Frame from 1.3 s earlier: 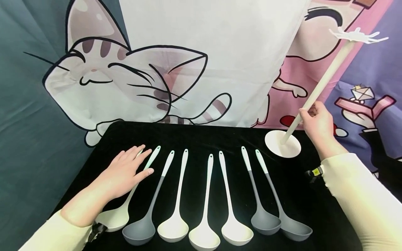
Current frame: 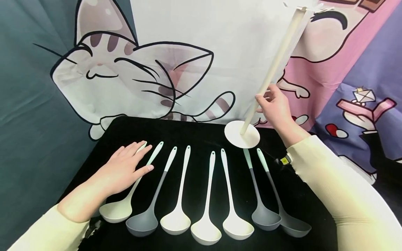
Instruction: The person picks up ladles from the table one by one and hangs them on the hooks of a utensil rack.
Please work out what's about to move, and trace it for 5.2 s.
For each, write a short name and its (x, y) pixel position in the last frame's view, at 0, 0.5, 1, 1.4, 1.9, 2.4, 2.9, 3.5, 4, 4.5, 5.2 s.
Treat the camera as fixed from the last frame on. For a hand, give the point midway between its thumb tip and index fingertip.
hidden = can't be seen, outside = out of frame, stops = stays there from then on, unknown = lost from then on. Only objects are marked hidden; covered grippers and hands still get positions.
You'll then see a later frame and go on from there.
white utensil rack: (269, 78) (241, 82) (225, 87) (221, 88) (217, 90) stops
right hand: (257, 92) (233, 94) (218, 98) (216, 99) (212, 102) (211, 103) (212, 106) (234, 132) (258, 156) (271, 179) (275, 189)

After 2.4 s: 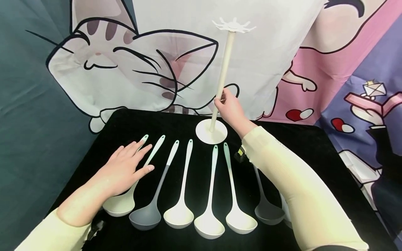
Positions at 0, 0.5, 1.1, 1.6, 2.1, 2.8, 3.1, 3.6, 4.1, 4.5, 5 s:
grey ladle with mint handle: (281, 191) (281, 191) (281, 191) (281, 191) (281, 191) (281, 191) (281, 191) (281, 191) (282, 191) (282, 191) (284, 179)
left hand: (150, 156) (152, 156) (160, 137) (178, 101) (203, 87) (218, 86) (220, 90) (220, 94) stops
right hand: (215, 96) (216, 99) (238, 127) (262, 152) (275, 175) (279, 185) (279, 186) (278, 186) (278, 187) (278, 187) (281, 179)

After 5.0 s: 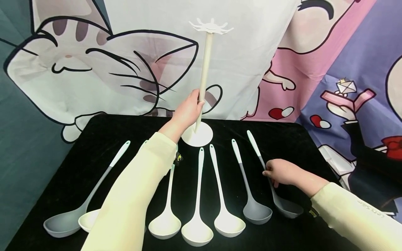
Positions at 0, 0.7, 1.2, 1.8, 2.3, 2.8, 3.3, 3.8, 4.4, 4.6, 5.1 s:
grey ladle with mint handle: (268, 178) (263, 140) (246, 109) (238, 80) (234, 78) (233, 77) (232, 76) (225, 77) (219, 79) (216, 78) (213, 78)
right hand: (266, 177) (264, 143) (246, 114) (237, 88) (233, 83) (231, 82) (230, 82) (222, 84) (216, 86) (217, 87) (219, 99)

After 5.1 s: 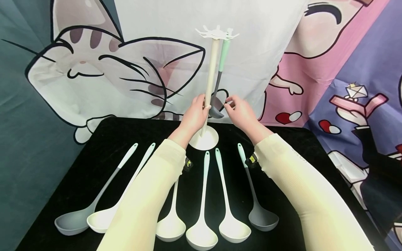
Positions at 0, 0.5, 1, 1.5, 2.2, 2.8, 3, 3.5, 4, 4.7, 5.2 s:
grey ladle with mint handle: (252, 189) (252, 189) (252, 189) (252, 189) (252, 189) (252, 189) (253, 189) (253, 188) (254, 187) (255, 182) (254, 176)
right hand: (225, 102) (235, 133) (244, 159) (250, 176) (250, 183) (250, 182) (250, 181) (250, 181) (250, 181) (252, 175) (252, 169)

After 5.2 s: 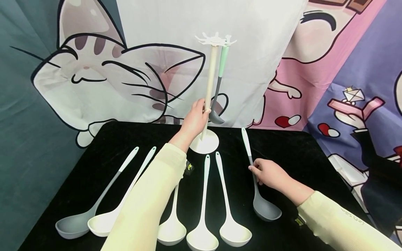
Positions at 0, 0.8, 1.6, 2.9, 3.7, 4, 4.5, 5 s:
grey ladle with mint handle: (254, 178) (252, 163) (253, 147) (254, 130) (248, 117) (247, 115) (245, 110) (242, 105)
right hand: (252, 172) (251, 159) (251, 144) (252, 130) (246, 117) (245, 115) (243, 110) (240, 105)

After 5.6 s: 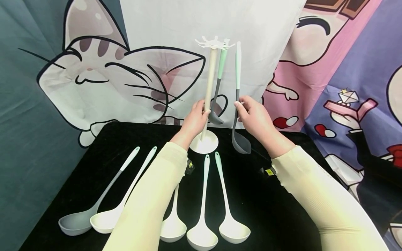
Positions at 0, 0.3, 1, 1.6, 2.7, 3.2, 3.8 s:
grey ladle with mint handle: (237, 102) (237, 101) (235, 101) (233, 101) (226, 100) (224, 99) (223, 98)
right hand: (235, 103) (234, 102) (232, 101) (230, 101) (224, 101) (221, 101) (221, 104)

